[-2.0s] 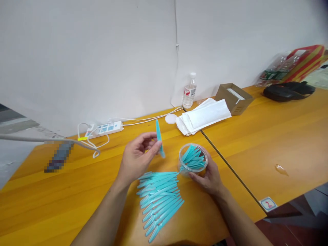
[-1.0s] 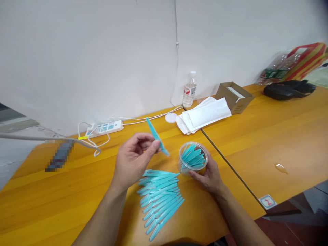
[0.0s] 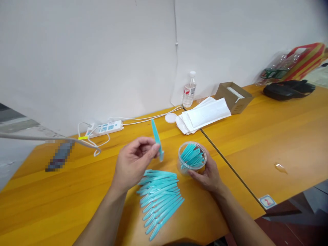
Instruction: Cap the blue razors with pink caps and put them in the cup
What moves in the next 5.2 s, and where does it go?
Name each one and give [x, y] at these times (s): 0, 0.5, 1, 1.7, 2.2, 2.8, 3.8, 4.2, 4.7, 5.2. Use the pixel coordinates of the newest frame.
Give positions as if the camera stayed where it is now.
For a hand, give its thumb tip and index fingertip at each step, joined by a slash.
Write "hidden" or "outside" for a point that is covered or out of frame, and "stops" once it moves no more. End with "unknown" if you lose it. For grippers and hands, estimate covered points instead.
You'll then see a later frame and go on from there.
clear plastic cup: [192, 159] [185, 149] [170, 144] [171, 148] stops
blue razor: [159, 174] [159, 174] [160, 163] hidden hidden hidden hidden hidden hidden hidden
blue razor: hidden hidden hidden hidden hidden [154, 170] [154, 170] [156, 172] [145, 176] [144, 165]
left hand: [160, 147]/[159, 147] [161, 169]/[160, 170] [156, 167]/[155, 170] [154, 171]/[155, 172] [157, 172]/[159, 171] [157, 171]/[159, 168] [150, 146]/[150, 143] [152, 171]/[155, 174] [154, 173]/[156, 168] [147, 166]/[145, 174]
right hand: [188, 169]/[195, 146] [183, 158]/[188, 135] [170, 153]/[171, 131] [171, 158]/[171, 136] [170, 158]/[171, 135] [171, 158]/[172, 135] [170, 159]/[171, 134] stops

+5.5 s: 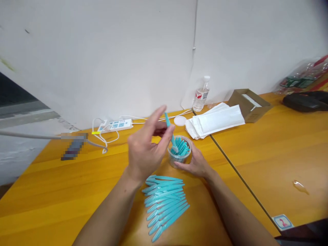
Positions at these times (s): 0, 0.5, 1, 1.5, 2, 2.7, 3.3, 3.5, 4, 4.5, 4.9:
blue razor: hidden hidden hidden hidden [167, 178] [164, 192] [163, 138] hidden hidden hidden hidden
blue razor: hidden hidden hidden hidden hidden [168, 178] [168, 178] [168, 178] [165, 180] [142, 137] [174, 145]
left hand: [169, 131]/[163, 110] [161, 169]/[162, 171] [162, 172]/[163, 175] [166, 150]/[165, 148] [164, 178]/[165, 181] [158, 176]/[156, 176] [159, 138]/[150, 120] [171, 147]/[175, 141] [162, 179]/[164, 182] [141, 140]/[135, 131] [162, 148]/[164, 135]

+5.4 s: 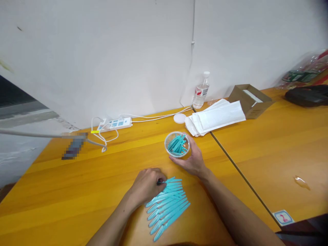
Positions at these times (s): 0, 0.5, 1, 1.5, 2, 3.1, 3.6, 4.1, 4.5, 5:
blue razor: [165, 181] [149, 136] hidden hidden hidden hidden hidden hidden hidden hidden
blue razor: hidden [163, 181] [166, 181] [164, 170] [164, 127] hidden hidden hidden hidden hidden
left hand: [163, 184]/[167, 186] [147, 141]/[143, 137] [167, 184]/[170, 181] [160, 171]/[162, 172] [163, 129]/[163, 126] [176, 156]/[179, 144] [184, 158]/[184, 154] [180, 150]/[175, 153] [178, 159]/[182, 141] [162, 186]/[165, 189]
right hand: [172, 157]/[183, 134] [169, 159]/[178, 136] stops

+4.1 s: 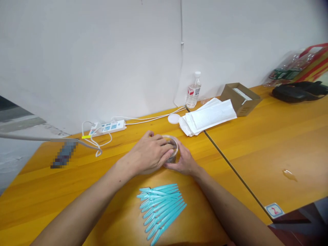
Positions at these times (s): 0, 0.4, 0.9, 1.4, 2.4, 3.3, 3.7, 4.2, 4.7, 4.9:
blue razor: hidden hidden [159, 189] [153, 132] hidden hidden hidden hidden hidden hidden
blue razor: hidden hidden hidden [155, 191] [132, 162] hidden hidden hidden hidden hidden
blue razor: hidden hidden hidden hidden hidden hidden [158, 195] [158, 195] [162, 193] [147, 180]
left hand: [173, 152]/[169, 155] [171, 162]/[175, 143] [157, 189]/[160, 192] [155, 140]/[148, 126] [134, 163]/[136, 153] [160, 190]/[163, 194] [156, 190]/[159, 194] [156, 148]/[152, 138] [159, 190]/[161, 193] [147, 178]/[151, 170]

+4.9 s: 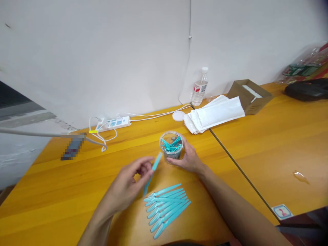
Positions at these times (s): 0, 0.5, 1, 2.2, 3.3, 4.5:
left hand: [152, 172]/[156, 164] [161, 151]/[160, 144] [165, 188]/[166, 192] [167, 193]/[169, 198] [166, 191]/[169, 193] [170, 198]/[172, 198]

